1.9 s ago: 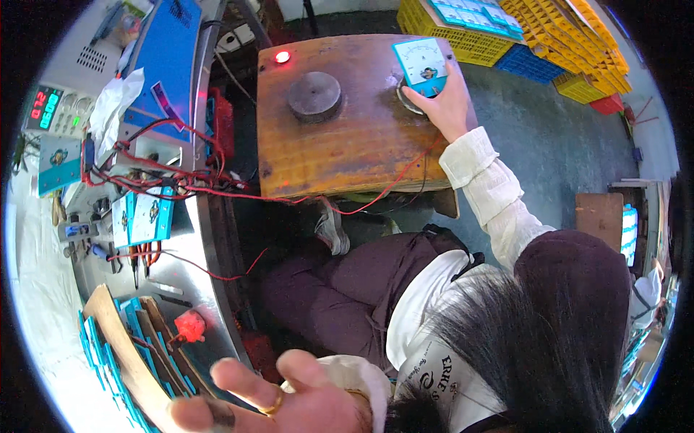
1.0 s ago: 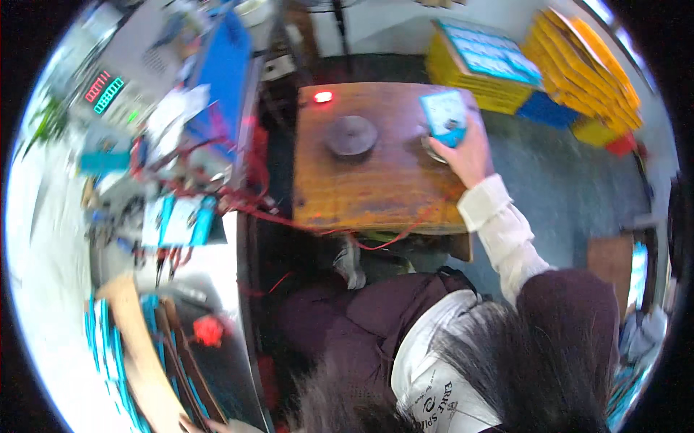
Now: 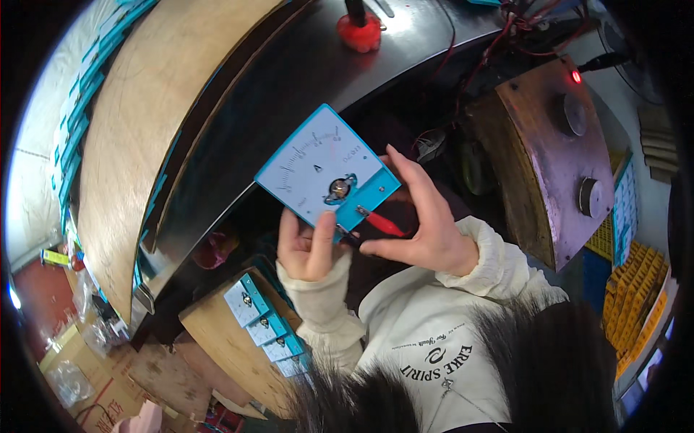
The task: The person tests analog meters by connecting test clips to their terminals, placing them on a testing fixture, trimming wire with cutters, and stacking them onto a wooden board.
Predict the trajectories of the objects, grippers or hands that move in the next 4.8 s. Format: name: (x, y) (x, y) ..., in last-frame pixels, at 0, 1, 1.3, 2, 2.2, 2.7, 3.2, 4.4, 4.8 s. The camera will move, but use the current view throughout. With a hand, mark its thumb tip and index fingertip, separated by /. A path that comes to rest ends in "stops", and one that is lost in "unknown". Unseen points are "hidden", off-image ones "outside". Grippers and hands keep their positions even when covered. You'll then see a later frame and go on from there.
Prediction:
blue and white analog ammeter: (327, 173) (357, 163) (360, 162) (357, 162) (307, 172) (209, 336) (224, 310) hidden (218, 318)
blue and white analog ammeter: hidden hidden hidden hidden hidden hidden hidden (166, 256) (293, 165)
red alligator test clip: (382, 223) (415, 203) (420, 205) (410, 202) (450, 172) (392, 204) (428, 169) (463, 169) (409, 220)
black alligator test clip: (349, 236) (382, 229) (386, 229) (376, 230) (350, 217) hidden hidden hidden (375, 212)
left hand: (330, 214)/(314, 188) (359, 203)/(338, 177) (363, 202)/(343, 176) (356, 199)/(339, 175) (324, 209)/(313, 202) (230, 332)/(223, 328) (242, 318)/(242, 317) (196, 271)/(159, 249) (293, 201)/(282, 177)
right hand: (370, 242)/(395, 148) (415, 217)/(417, 201) (418, 217)/(421, 199) (407, 211)/(413, 197) (428, 199)/(427, 182) (384, 214)/(384, 202) (421, 174)/(423, 166) (453, 177)/(465, 169) (377, 220)/(389, 206)

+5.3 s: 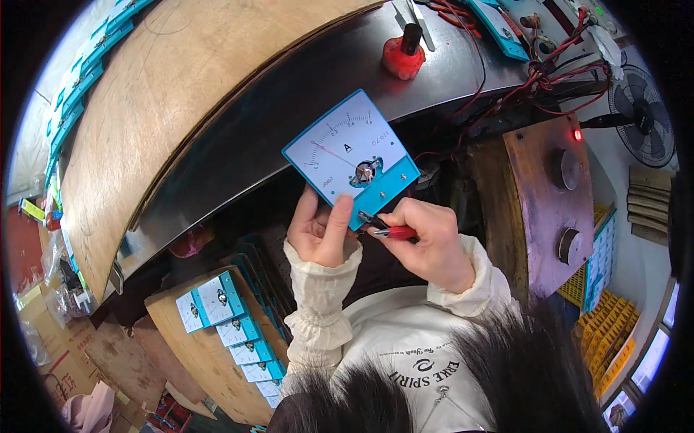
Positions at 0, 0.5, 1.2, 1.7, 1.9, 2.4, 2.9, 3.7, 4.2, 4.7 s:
blue and white analog ammeter: (351, 159) (350, 155) (357, 156) (443, 163) (545, 195) (579, 239) (579, 237) (579, 235) (551, 193) (344, 170)
red alligator test clip: (397, 233) (415, 222) (403, 202) hidden hidden hidden hidden hidden hidden (391, 219)
black alligator test clip: (373, 221) (368, 220) (382, 219) hidden hidden hidden hidden hidden hidden (363, 235)
left hand: (343, 198)/(327, 167) (338, 193)/(325, 166) (353, 194)/(340, 171) (427, 207)/(415, 168) (480, 230)/(488, 185) unknown
right hand: (377, 239)/(393, 228) (407, 232)/(420, 218) (400, 208)/(417, 206) (424, 221)/(493, 163) (517, 217)/(557, 214) (564, 231)/(581, 256) (563, 230)/(580, 256) (564, 230)/(583, 249) (523, 206)/(562, 206) (386, 235)/(389, 214)

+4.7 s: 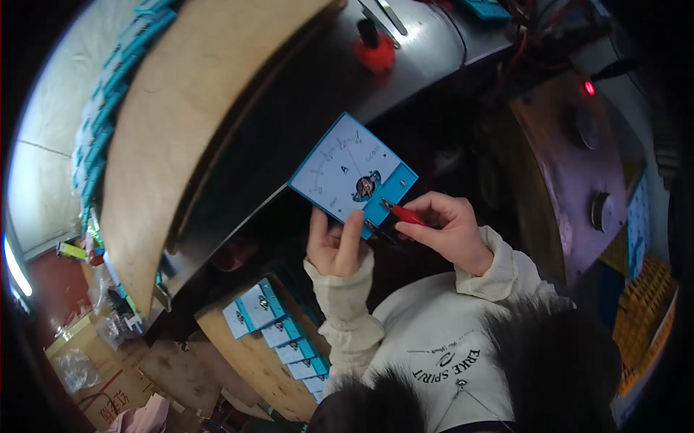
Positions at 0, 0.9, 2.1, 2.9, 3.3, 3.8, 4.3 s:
blue and white analog ammeter: (352, 175) (392, 166) (585, 123) (360, 181) (366, 181) stops
red alligator test clip: (404, 214) (439, 211) hidden (411, 222) (414, 222) (420, 221) (422, 219)
black alligator test clip: (380, 233) (410, 224) hidden (378, 244) (382, 245) (388, 245) (390, 242)
left hand: (354, 213)/(330, 187) (390, 199)/(374, 169) (422, 205)/(395, 159) (365, 221)/(348, 195) (367, 223)/(350, 196) (369, 220)/(355, 196) (370, 219)/(358, 198)
right hand: (402, 230)/(403, 210) (437, 223)/(444, 209) (573, 124)/(599, 129) (410, 236)/(419, 176) (414, 235)/(415, 217) (420, 233)/(422, 215) (423, 230)/(425, 211)

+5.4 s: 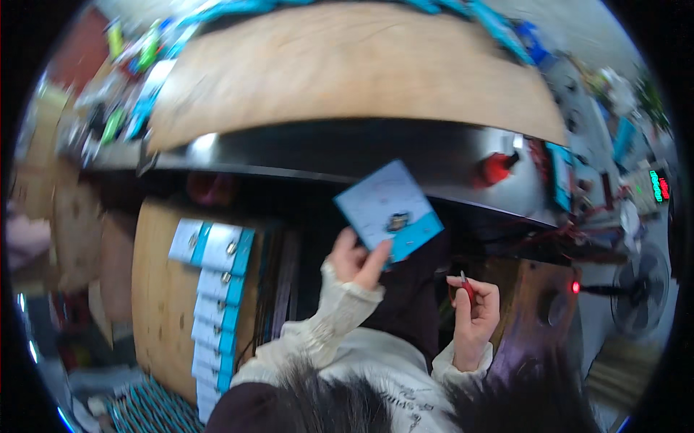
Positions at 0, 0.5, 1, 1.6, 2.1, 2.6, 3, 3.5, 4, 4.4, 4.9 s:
blue and white analog ammeter: (388, 211) (263, 237) (146, 274) (181, 269) (188, 275) stops
blue and white analog ammeter: hidden hidden hidden hidden hidden hidden (251, 36) (270, 41) (380, 191) (428, 213) (432, 212)
blue and white analog ammeter: hidden hidden hidden hidden (212, 1) (233, 13) (312, 25) (346, 28) stops
blue and white analog ammeter: hidden hidden hidden hidden outside outside (376, 29) (409, 35) stops
red alligator test clip: (467, 288) (378, 283) (416, 263) (445, 271) (448, 268) (458, 288) (455, 271) (453, 286) (448, 284) (432, 286) (456, 282)
black alligator test clip: hidden (292, 275) hidden hidden hidden hidden hidden (446, 275) (436, 266) (421, 269) (424, 268)
left hand: (388, 246)/(381, 237) (272, 264)/(260, 254) (180, 293)/(160, 283) (193, 279)/(184, 295) (180, 23)/outside (196, 45)/(235, 5) (276, 89)/(328, 24) (222, 83)/(237, 34) (350, 229)/(336, 188) (413, 243)/(400, 203) (415, 242)/(408, 206)
right hand: (443, 292)/(456, 285) (359, 283)/(363, 272) (405, 265)/(410, 259) (437, 268)/(439, 263) (442, 267)/(448, 260) (451, 287)/(458, 282) (449, 271)/(456, 264) (447, 286)/(455, 284) (428, 276)/(441, 270) (418, 283)/(434, 278) (446, 287)/(461, 285)

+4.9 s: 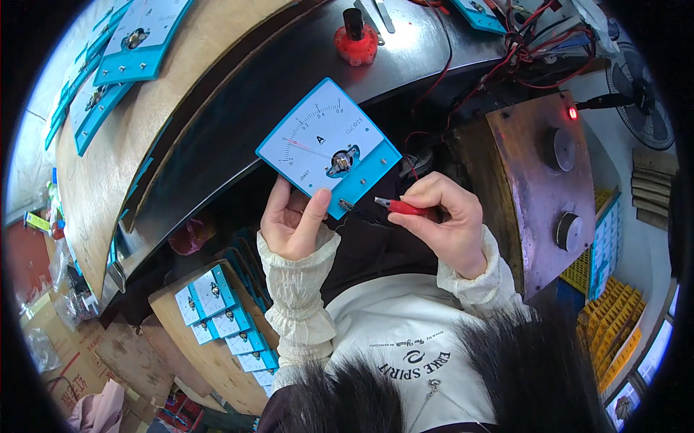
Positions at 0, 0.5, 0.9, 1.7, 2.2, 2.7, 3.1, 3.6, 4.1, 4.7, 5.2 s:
blue and white analog ammeter: (327, 148) (328, 152) (326, 150) (564, 198) (574, 217) (573, 216) (573, 213) (575, 218) (553, 174) (313, 178) (363, 171)
red alligator test clip: (401, 208) (384, 202) (381, 193) hidden hidden hidden hidden hidden (544, 209) (369, 216) (405, 223)
black alligator test clip: (358, 212) (356, 217) (357, 211) hidden hidden hidden hidden hidden hidden (343, 238) (372, 236)
left hand: (324, 196)/(301, 159) (324, 199)/(303, 163) (325, 194)/(303, 163) (402, 219)/(401, 170) (382, 197)/(377, 153) (388, 201)/(382, 156) (392, 204)/(383, 158) (384, 199)/(377, 157) (361, 201)/(365, 177) (310, 217)/(300, 191) (346, 206)/(340, 181)
right hand: (394, 220)/(409, 209) (378, 210)/(397, 203) (378, 201)/(396, 197) (540, 202)/(575, 216) (562, 212)/(584, 240) (561, 211)/(582, 240) (561, 209)/(582, 238) (562, 213)/(583, 241) (523, 184)/(576, 196) (362, 229)/(365, 212) (397, 230)/(404, 216)

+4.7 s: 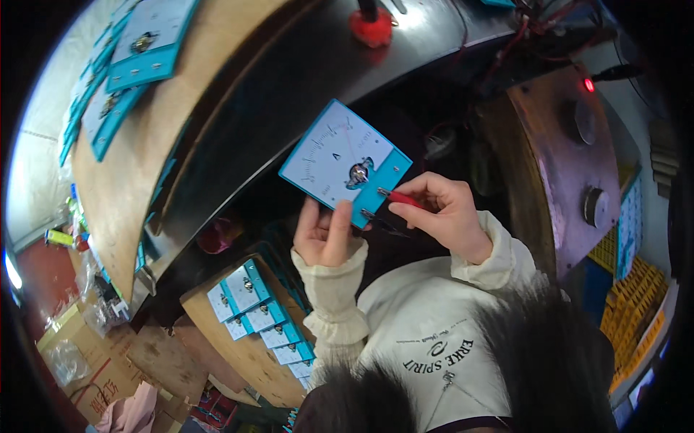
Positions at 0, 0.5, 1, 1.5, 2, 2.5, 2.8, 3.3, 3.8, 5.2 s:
blue and white analog ammeter: (345, 163) (392, 155) (393, 143) (345, 149) (236, 363) (250, 342) stops
blue and white analog ammeter: (111, 115) (111, 115) (111, 115) (111, 115) (111, 115) (111, 115) (111, 115) (108, 115) (292, 171) (370, 148)
red alligator test clip: (402, 199) (439, 204) (441, 192) (446, 200) (415, 177) (434, 167) (443, 165) (434, 195) (435, 197) (419, 193)
black alligator test clip: (378, 222) (406, 219) (410, 208) hidden hidden hidden hidden (418, 193) (410, 189) (389, 208)
left hand: (344, 203)/(332, 178) (379, 190)/(370, 166) (378, 179)/(369, 154) (352, 198)/(340, 186) (250, 363)/(249, 360) (251, 337)/(266, 350) (141, 330)/(140, 309) (130, 162)/(107, 130) (294, 211)/(285, 187) (357, 184)/(349, 157)
right hand: (397, 212)/(398, 196) (430, 212)/(437, 198) (432, 200)/(440, 186) (429, 204)/(431, 188) (402, 185)/(400, 174) (426, 168)/(425, 158) (431, 171)/(438, 161) (425, 200)/(435, 192) (413, 202)/(423, 190) (404, 209)/(436, 147)

